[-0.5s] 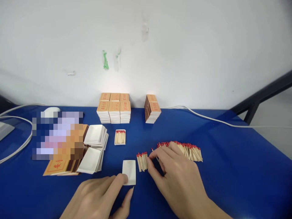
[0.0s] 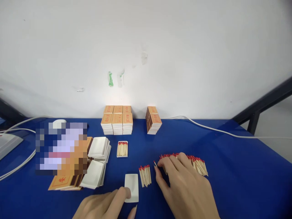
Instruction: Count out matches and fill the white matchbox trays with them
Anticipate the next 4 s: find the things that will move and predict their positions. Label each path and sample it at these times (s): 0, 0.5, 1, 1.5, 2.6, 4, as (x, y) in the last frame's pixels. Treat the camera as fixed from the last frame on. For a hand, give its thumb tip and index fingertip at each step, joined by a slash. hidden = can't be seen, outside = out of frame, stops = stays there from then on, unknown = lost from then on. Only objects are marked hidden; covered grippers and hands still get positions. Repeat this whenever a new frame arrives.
right hand: (164, 164)/(163, 172) (163, 165)/(164, 176) (150, 170)/(154, 180) (158, 163)/(160, 168) (164, 166)/(167, 174) (149, 168)/(154, 181)

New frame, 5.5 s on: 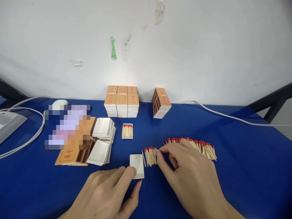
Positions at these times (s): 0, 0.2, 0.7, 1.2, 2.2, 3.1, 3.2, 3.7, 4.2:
right hand: (162, 148)/(164, 158) (169, 146)/(170, 151) (169, 147)/(172, 156) (165, 151)/(166, 158) (174, 145)/(171, 144) (165, 146)/(169, 153) (165, 148)/(169, 154) (168, 153)/(170, 160) (165, 154)/(168, 160)

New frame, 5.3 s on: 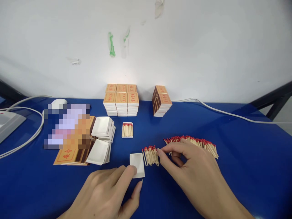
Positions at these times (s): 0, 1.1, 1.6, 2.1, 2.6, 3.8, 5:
left hand: (135, 180)/(138, 180) (135, 180)/(138, 180) (134, 181)/(136, 181) (134, 179)/(137, 180) (134, 180)/(136, 183) (135, 179)/(137, 179) (142, 168)/(140, 172)
right hand: (160, 151)/(164, 162) (166, 144)/(169, 154) (176, 146)/(178, 156) (174, 148)/(173, 154) (160, 153)/(163, 159) (164, 141)/(169, 150) (177, 144)/(177, 152)

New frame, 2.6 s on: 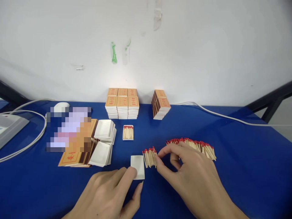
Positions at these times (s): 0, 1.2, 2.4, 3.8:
left hand: (136, 181)/(137, 184) (137, 180)/(139, 180) (143, 170)/(141, 174) (136, 175)/(135, 183)
right hand: (160, 155)/(163, 161) (164, 143)/(169, 152) (176, 146)/(176, 154) (163, 154)/(166, 162)

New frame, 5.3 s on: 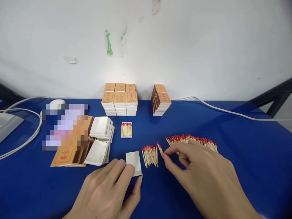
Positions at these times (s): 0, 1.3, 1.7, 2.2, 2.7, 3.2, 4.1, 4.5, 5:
left hand: (134, 175)/(134, 183) (135, 175)/(134, 182) (134, 175)/(134, 180) (134, 176)/(134, 180) (134, 175)/(134, 179) (131, 179)/(131, 188) (134, 182)/(138, 175) (133, 179)/(137, 162) (134, 178)/(133, 152)
right hand: (169, 152)/(170, 157) (163, 167)/(165, 163) (162, 167)/(167, 161) (159, 161)/(167, 164) (155, 153)/(167, 157) (149, 153)/(159, 157) (155, 157)/(163, 150) (156, 159)/(157, 157) (163, 158)/(156, 159)

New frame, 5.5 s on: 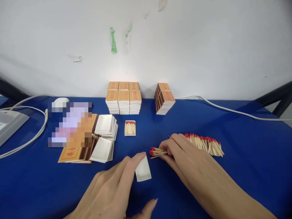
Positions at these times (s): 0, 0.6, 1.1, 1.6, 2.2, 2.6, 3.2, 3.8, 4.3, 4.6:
white matchbox tray: (142, 168) (146, 174) (146, 176) (148, 172) (147, 172) (148, 174) (149, 171) (149, 175) stops
small bunch of red-tipped matches: (159, 153) (160, 150) (161, 150) (168, 142) (150, 170) (148, 173) (149, 170) (150, 174) stops
single red-tipped match: hidden hidden hidden hidden (153, 175) (156, 196) stops
left hand: (149, 192)/(144, 157) (147, 189)/(137, 168) (146, 186)/(141, 170) (144, 179)/(144, 167) (145, 180)/(143, 167) (146, 179)/(144, 167) (146, 179)/(143, 164) (140, 179)/(148, 175) (144, 180)/(146, 173) (144, 176)/(145, 177)
right hand: (170, 157)/(161, 155) (172, 156)/(161, 153) (173, 153)/(162, 153) (178, 149)/(165, 147) (167, 171)/(155, 171) (167, 176)/(151, 172) (162, 167)/(159, 171) (155, 180)/(150, 178) (155, 171)/(152, 175) (154, 172)/(153, 176)

